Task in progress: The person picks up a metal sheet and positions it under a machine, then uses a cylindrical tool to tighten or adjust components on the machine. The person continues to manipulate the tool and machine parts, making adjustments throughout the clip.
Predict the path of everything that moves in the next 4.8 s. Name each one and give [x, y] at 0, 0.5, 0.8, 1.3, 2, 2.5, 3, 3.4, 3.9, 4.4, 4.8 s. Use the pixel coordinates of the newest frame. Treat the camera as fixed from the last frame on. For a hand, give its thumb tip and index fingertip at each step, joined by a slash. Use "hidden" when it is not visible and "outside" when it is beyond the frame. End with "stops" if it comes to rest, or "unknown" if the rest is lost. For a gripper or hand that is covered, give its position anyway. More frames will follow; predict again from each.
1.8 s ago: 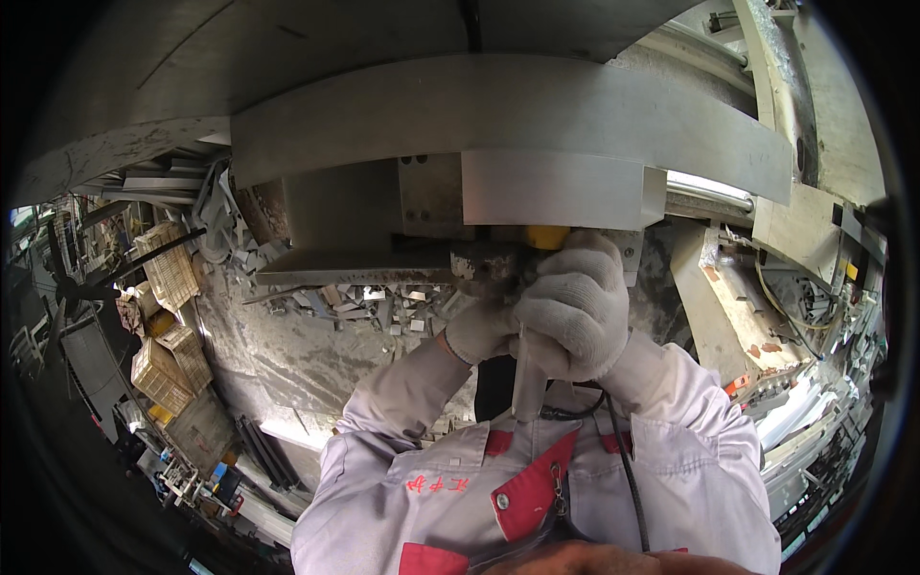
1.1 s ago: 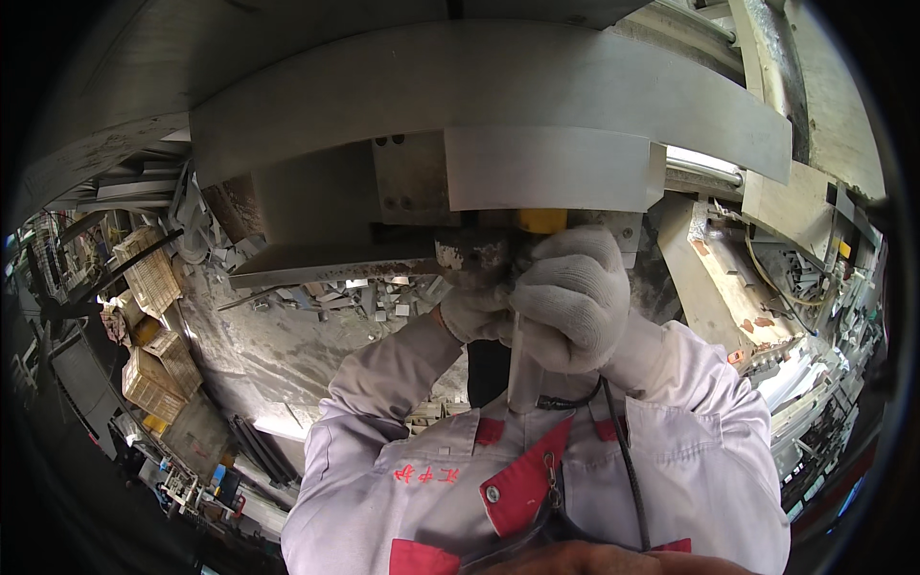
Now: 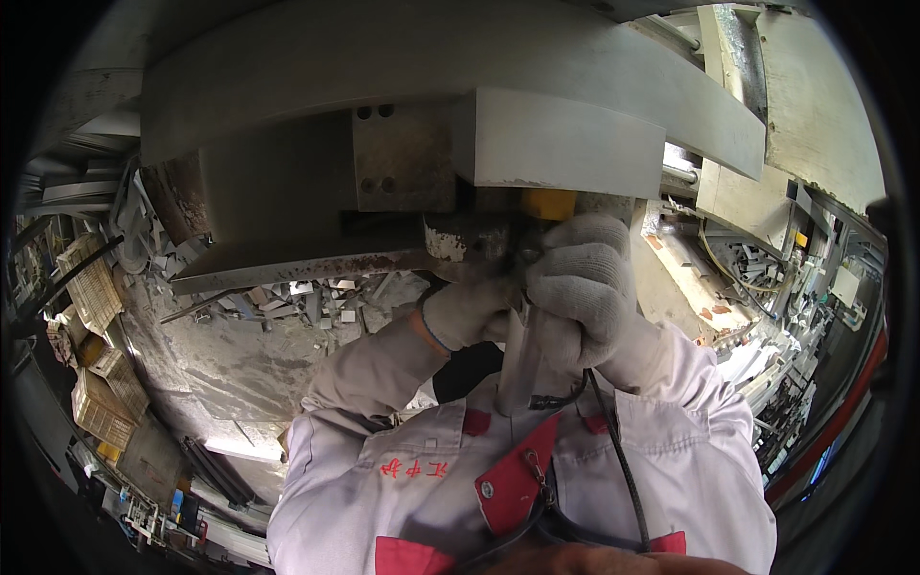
left hand: [528, 309]/[541, 262] [541, 296]/[553, 260] [542, 310]/[557, 270] [544, 284]/[578, 288] [537, 273]/[565, 288] [554, 275]/[550, 298] [534, 276]/[558, 277] [499, 331]/[497, 289] [543, 336]/[499, 296] [543, 330]/[491, 291] [529, 304]/[474, 286]
right hand: [530, 314]/[527, 289] [535, 329]/[531, 295] [539, 328]/[540, 291] [575, 302]/[571, 278] [577, 296]/[568, 266] [579, 287]/[570, 272] [566, 279]/[554, 269] [623, 162]/[644, 89] [695, 146]/[699, 55] [689, 137]/[698, 50] [666, 127]/[692, 52]

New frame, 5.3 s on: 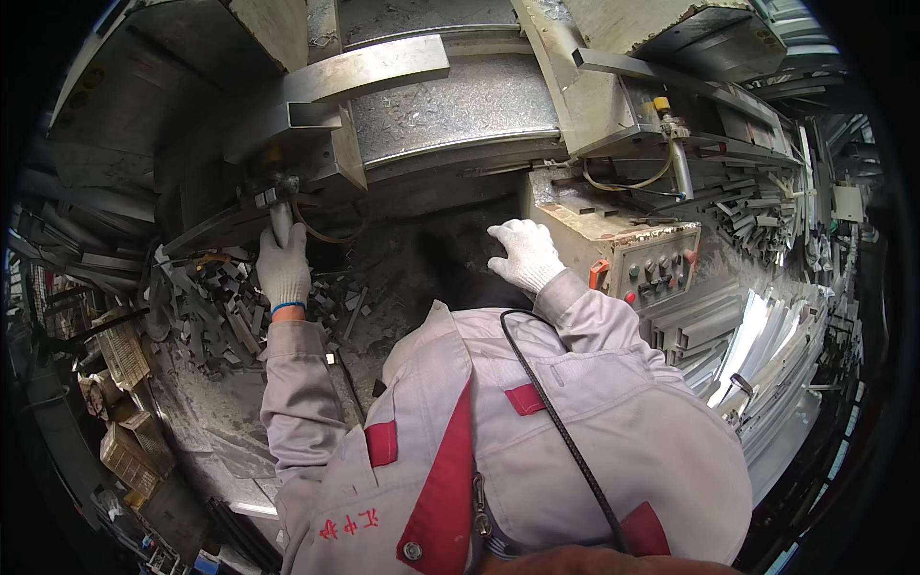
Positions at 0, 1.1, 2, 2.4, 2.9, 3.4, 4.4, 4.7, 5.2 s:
left hand: [299, 225]/[280, 229] [382, 327]/[386, 338] [446, 327]/[438, 327] [457, 320]/[450, 322] [479, 304]/[472, 307] [502, 349]/[498, 353] [650, 174]/[626, 158] [658, 160]/[629, 145] [650, 165]/[633, 156]
right hand: [494, 262]/[493, 232] [626, 346]/[631, 334] [655, 258]/[648, 265] [611, 378]/[608, 384] [611, 370]/[609, 374] [667, 319]/[667, 324] [686, 312]/[683, 311] [681, 240]/[675, 234] [643, 226]/[632, 222]

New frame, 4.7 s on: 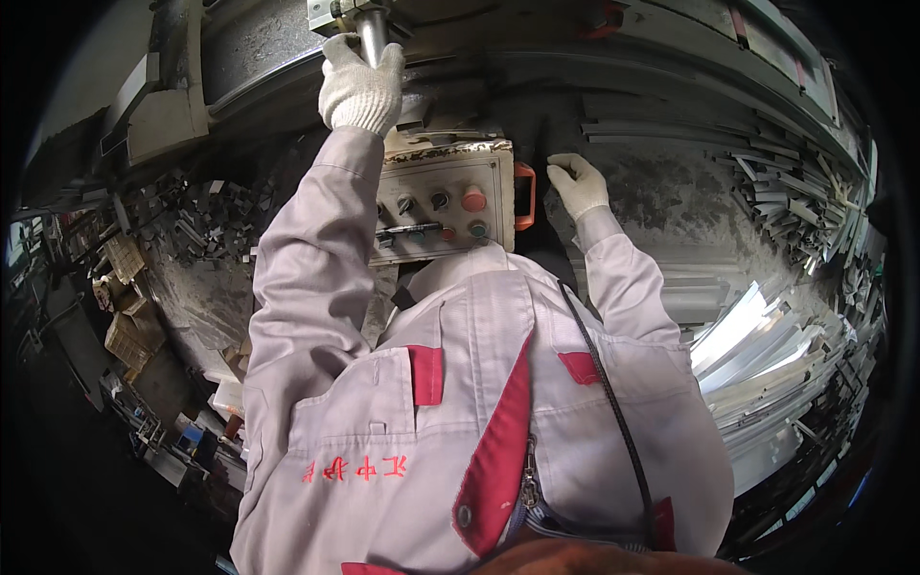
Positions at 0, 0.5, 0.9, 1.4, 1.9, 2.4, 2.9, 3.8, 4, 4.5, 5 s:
steel open-end wrench: hidden [433, 139] [432, 124] [442, 53] [426, 49] [428, 46] [429, 35] [392, 12] [422, 12] [422, 25] [418, 25]
sliding saw carriage with cylindrical clamp: [374, 39] [371, 40] [370, 40] [370, 34] [369, 35] [369, 41] [369, 38] [380, 21] [390, 19] outside outside
left hand: [396, 48]/[341, 44] [388, 59]/[338, 60] [390, 60]/[342, 62] [390, 47]/[349, 56] [385, 52]/[346, 62] [383, 58]/[346, 69] [391, 57]/[345, 59] outside outside outside outside
right hand: [550, 170]/[550, 161] [461, 143]/[460, 137] [462, 125]/[456, 121] [467, 75]/[467, 65] [451, 55]/[444, 46] [460, 53]/[450, 45] [460, 38]/[451, 28] [407, 13]/[405, 7] [436, 18]/[428, 7] [451, 38]/[450, 30] [441, 27]/[442, 20]

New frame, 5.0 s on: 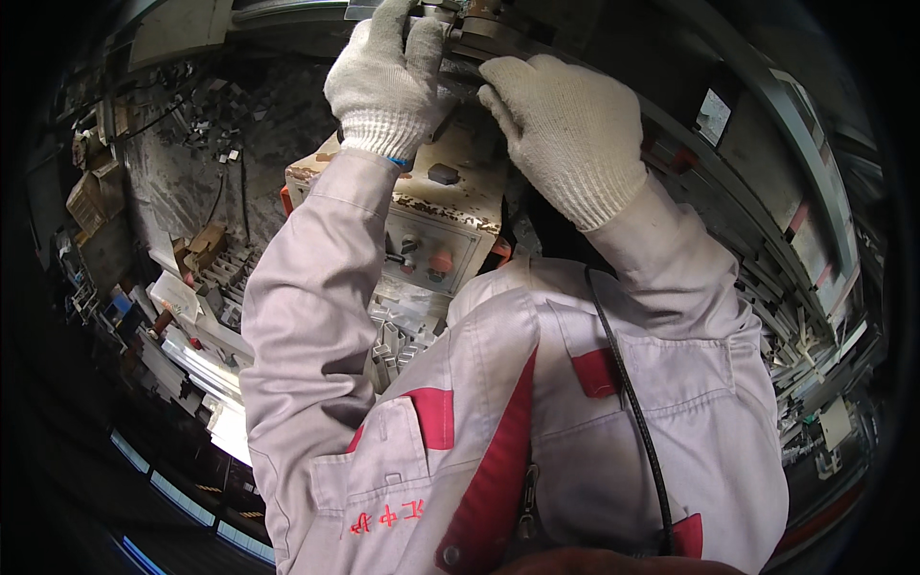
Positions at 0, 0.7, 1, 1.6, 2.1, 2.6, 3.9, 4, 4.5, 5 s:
steel open-end wrench: [469, 79] [477, 76] [460, 77] [475, 78] [476, 62] [467, 68] [477, 77] [480, 73] [466, 58] [469, 66]
sliding saw carriage with cylindrical clamp: [436, 36] [413, 90] [412, 89] [414, 91] [413, 91] [437, 44] [412, 94] [413, 91] [411, 92] [417, 99]
left hand: [437, 16]/outside [411, 17]/outside [409, 17]/outside [410, 18]/outside [411, 15]/outside [438, 24]/outside [407, 13]/outside [416, 16]/outside [419, 17]/outside [430, 16]/outside
right hand: [493, 98]/[500, 83] [514, 100]/[509, 86] [494, 93]/[487, 81] [512, 96]/[503, 85] [503, 77]/[504, 62] [490, 92]/[493, 73] [514, 103]/[508, 90] [514, 98]/[508, 84] [498, 85]/[492, 74] [507, 88]/[499, 79]

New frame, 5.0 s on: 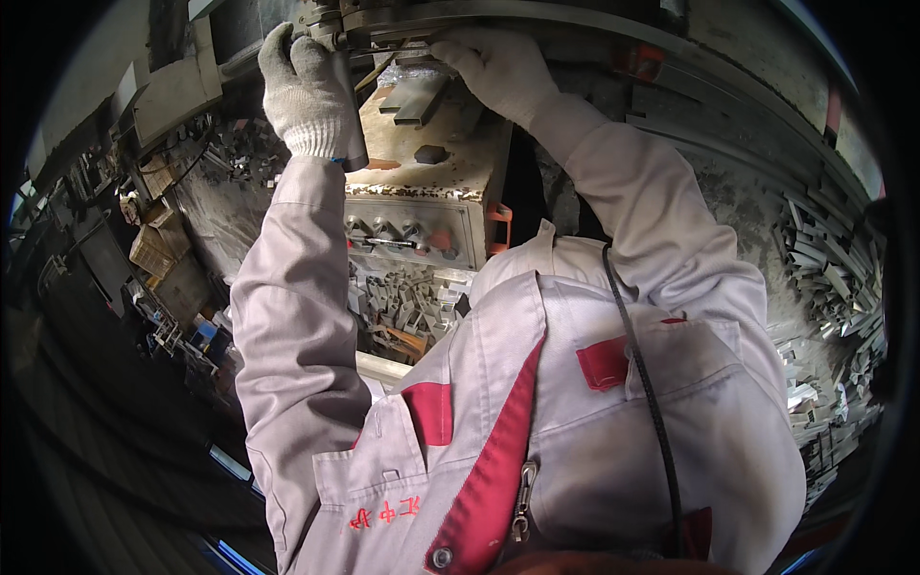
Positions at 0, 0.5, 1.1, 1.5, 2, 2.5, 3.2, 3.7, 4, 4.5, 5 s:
steel open-end wrench: [404, 50] [419, 83] [436, 153] [453, 154] hidden hidden hidden hidden hidden hidden hidden
sliding saw carriage with cylindrical clamp: [346, 103] [353, 95] [338, 59] [337, 30] [331, 25] [343, 27] [350, 19] [346, 23] stops
red-orange lock handle: [641, 62] [641, 62] [641, 62] [641, 62] [642, 61] [646, 61] [651, 60] [685, 47] [696, 48] [697, 58] [693, 51]
left hand: [313, 36]/[286, 27] [311, 42]/[298, 24] [322, 31]/[300, 26] [334, 26]/[307, 26] [350, 21]/[301, 29] [357, 61]/[327, 50] [366, 52]/[331, 47] [354, 66]/[312, 58] [363, 61]/[311, 55] [364, 71]/[316, 64] [364, 70]/[321, 67]
right hand: [438, 56]/[436, 50] [455, 103]/[450, 88] [458, 162]/[456, 150] [555, 140]/[555, 124] [645, 66]/[645, 42] [629, 47]/[636, 36] [649, 59]/[654, 47] [683, 93]/[682, 88] [678, 81]/[676, 74] [680, 75]/[680, 66] [676, 78]/[678, 67]

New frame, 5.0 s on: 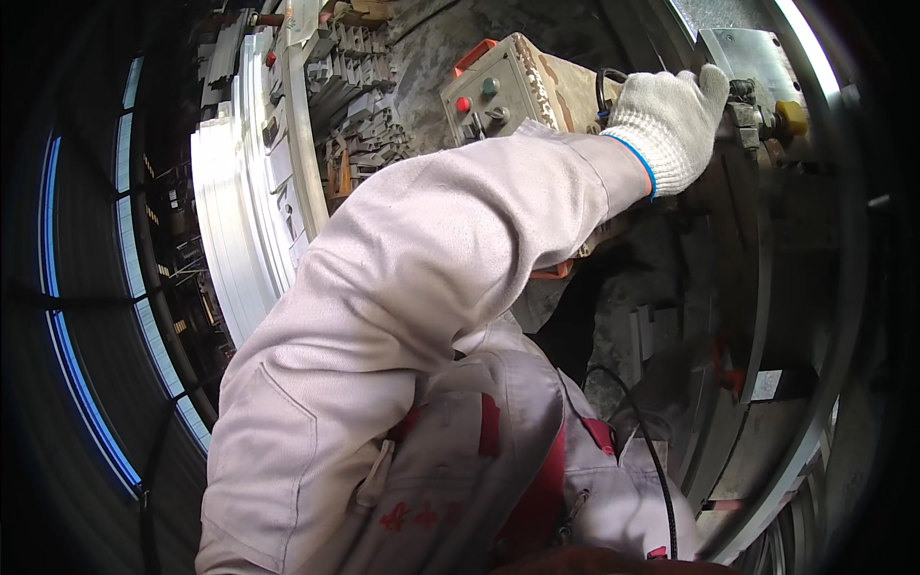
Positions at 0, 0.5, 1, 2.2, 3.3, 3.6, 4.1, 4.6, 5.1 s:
long aluminum profile: [848, 295] [848, 295] [846, 315] [811, 407] [755, 517] [755, 517] [755, 517] [755, 517] hidden
sliding saw carriage with cylindrical clamp: [736, 115] [747, 122] [742, 113] [723, 61] [736, 46] [711, 20] outside outside outside
red-orange lock handle: [729, 374] [706, 367] stops
left hand: [693, 128]/[692, 79] [703, 132]/[708, 82] [701, 105]/[704, 81] [689, 59]/[689, 37] [717, 71]/[701, 4] [697, 47]/outside [671, 24]/outside [660, 20]/outside [655, 9]/outside
right hand: [698, 351]/[707, 350] [692, 356]/[707, 345] [810, 405]/[836, 404] [721, 529]/[747, 521] [504, 388]/[525, 397] [513, 355]/[539, 367] [445, 257]/[472, 251] [362, 177]/[379, 170] [368, 201]/[384, 215]

